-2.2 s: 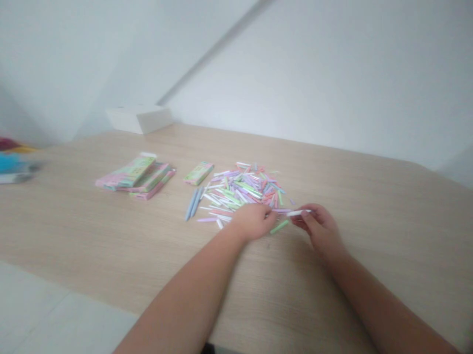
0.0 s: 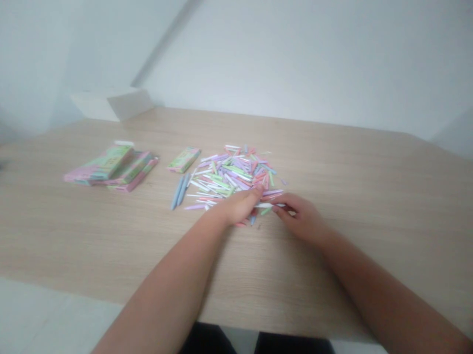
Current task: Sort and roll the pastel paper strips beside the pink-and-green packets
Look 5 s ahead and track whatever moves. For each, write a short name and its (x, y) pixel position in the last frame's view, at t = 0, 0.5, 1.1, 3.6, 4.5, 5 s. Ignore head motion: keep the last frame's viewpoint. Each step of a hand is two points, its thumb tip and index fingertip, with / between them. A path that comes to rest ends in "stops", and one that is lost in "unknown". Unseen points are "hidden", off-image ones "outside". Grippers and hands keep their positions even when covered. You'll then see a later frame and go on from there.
white pen barrel: (268, 205) (273, 206) (286, 196) (265, 242) stops
right hand: (274, 207)/(266, 203) (272, 210)/(264, 203) (281, 197)/(282, 197) (249, 252)/(257, 255) stops

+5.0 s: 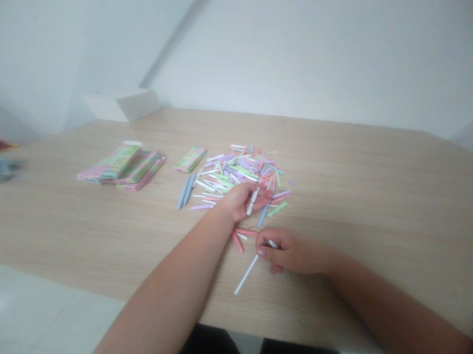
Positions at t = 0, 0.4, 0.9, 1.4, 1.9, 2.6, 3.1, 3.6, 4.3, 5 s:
thin white pen refill: (247, 274) (247, 274) (247, 272) (247, 272) (248, 271) (248, 272) (248, 272) (259, 265) (281, 249) (299, 230)
short white pen tip section: (253, 202) (252, 200) (254, 201) (249, 206) (249, 209) (248, 214) (249, 214) (255, 211) (266, 205) (269, 196)
left hand: (261, 192)/(266, 187) (263, 190)/(266, 186) (264, 191)/(269, 185) (259, 194)/(268, 180) (260, 193)/(274, 181) (267, 181)/(277, 181) (270, 184)/(276, 179) (266, 175)/(266, 175) (269, 172)/(260, 163) (280, 176)/(274, 170)
right hand: (257, 252)/(264, 256) (257, 250)/(264, 256) (257, 249)/(264, 255) (258, 249)/(264, 255) (258, 249)/(264, 255) (257, 249)/(264, 255) (257, 250)/(264, 255) (261, 233)/(269, 246) (269, 219)/(274, 231) unknown

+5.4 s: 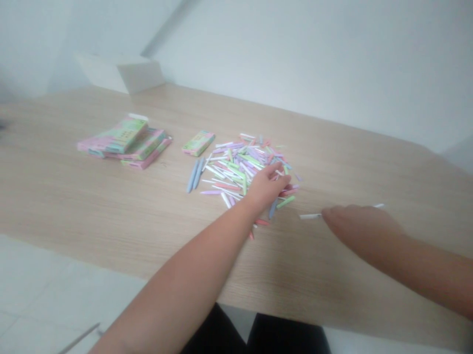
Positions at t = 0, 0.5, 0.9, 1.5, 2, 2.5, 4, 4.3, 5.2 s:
white pen barrel: (378, 206) (352, 209) (335, 211) (309, 214) hidden hidden (290, 246) (293, 251) (294, 243)
short white pen tip section: (281, 184) (283, 178) (289, 190) (284, 184) (280, 180) (282, 182) stops
left hand: (294, 176)/(287, 165) (292, 185)/(289, 167) (292, 198)/(297, 179) (286, 187)/(293, 176) (284, 183)/(283, 177) (284, 186)/(285, 182) stops
right hand: (339, 218)/(335, 225) (283, 209)/(282, 197) (292, 206)/(288, 197) (296, 203)/(292, 207) (277, 254)/(265, 252) unknown

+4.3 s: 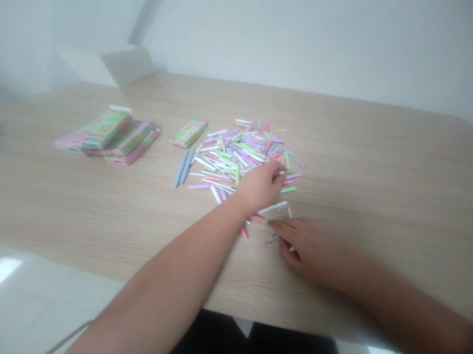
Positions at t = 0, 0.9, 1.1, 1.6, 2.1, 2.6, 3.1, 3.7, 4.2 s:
white pen barrel: (293, 249) (294, 240) (297, 239) (310, 235) (314, 232) (293, 242) (293, 245) (293, 248) (296, 242)
right hand: (282, 241)/(268, 230) (286, 231)/(279, 232) (282, 229)/(285, 236) (296, 227)/(296, 230) (301, 225)/(306, 232) (279, 234)/(276, 238) unknown

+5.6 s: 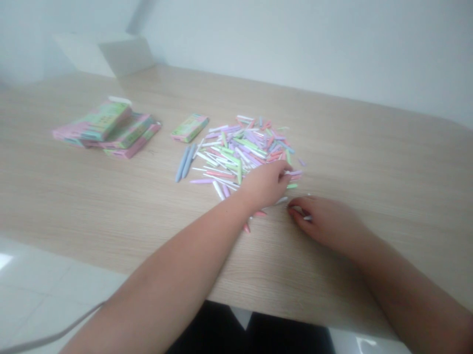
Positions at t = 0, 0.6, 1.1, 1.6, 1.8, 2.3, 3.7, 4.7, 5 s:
white pen barrel: (307, 217) (313, 207) (321, 206) (322, 204) (323, 204) (323, 204) (323, 202) (324, 202) (333, 197)
short white pen tip section: (287, 172) (289, 173) hidden hidden hidden hidden hidden (300, 180) (293, 172)
left hand: (288, 177)/(291, 173) (289, 177)/(292, 173) (296, 171)/(295, 170) (297, 178)/(296, 178) (298, 178)/(296, 178) (299, 178)/(298, 177) (300, 177)/(299, 176) (303, 184)/(305, 176) (296, 174)/(299, 169)
right hand: (293, 210)/(292, 214) (299, 200)/(299, 201) (303, 194)/(301, 195) (304, 192)/(302, 194) (305, 192)/(302, 194) (304, 192)/(302, 194) (305, 191)/(301, 194) (302, 191)/(299, 190) (314, 190)/(312, 184)

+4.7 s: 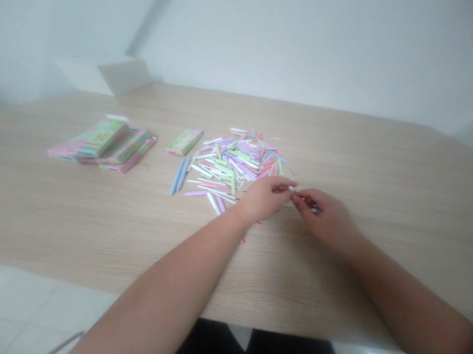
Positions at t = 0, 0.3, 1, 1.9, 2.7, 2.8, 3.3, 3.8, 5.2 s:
white pen barrel: (315, 209) (323, 205) (337, 201) hidden (313, 209) (314, 209) (330, 204) (347, 208) (352, 217)
short white pen tip section: (291, 189) (284, 181) (286, 182) hidden hidden hidden hidden (280, 190) (287, 190)
left hand: (294, 192)/(296, 185) (286, 184)/(290, 178) (288, 184)/(295, 178) (274, 177)/(279, 167) (288, 176)/(292, 173) (291, 180)/(297, 173) (285, 176)/(291, 166) (285, 195)/(289, 183) (292, 195)/(296, 191)
right hand: (293, 199)/(291, 199) (304, 198)/(302, 192) (333, 187)/(324, 184) (276, 215)/(271, 212) (294, 198)/(291, 199) (295, 197)/(292, 197) (306, 197)/(308, 180) (324, 190)/(330, 177) (340, 195)/(342, 190)

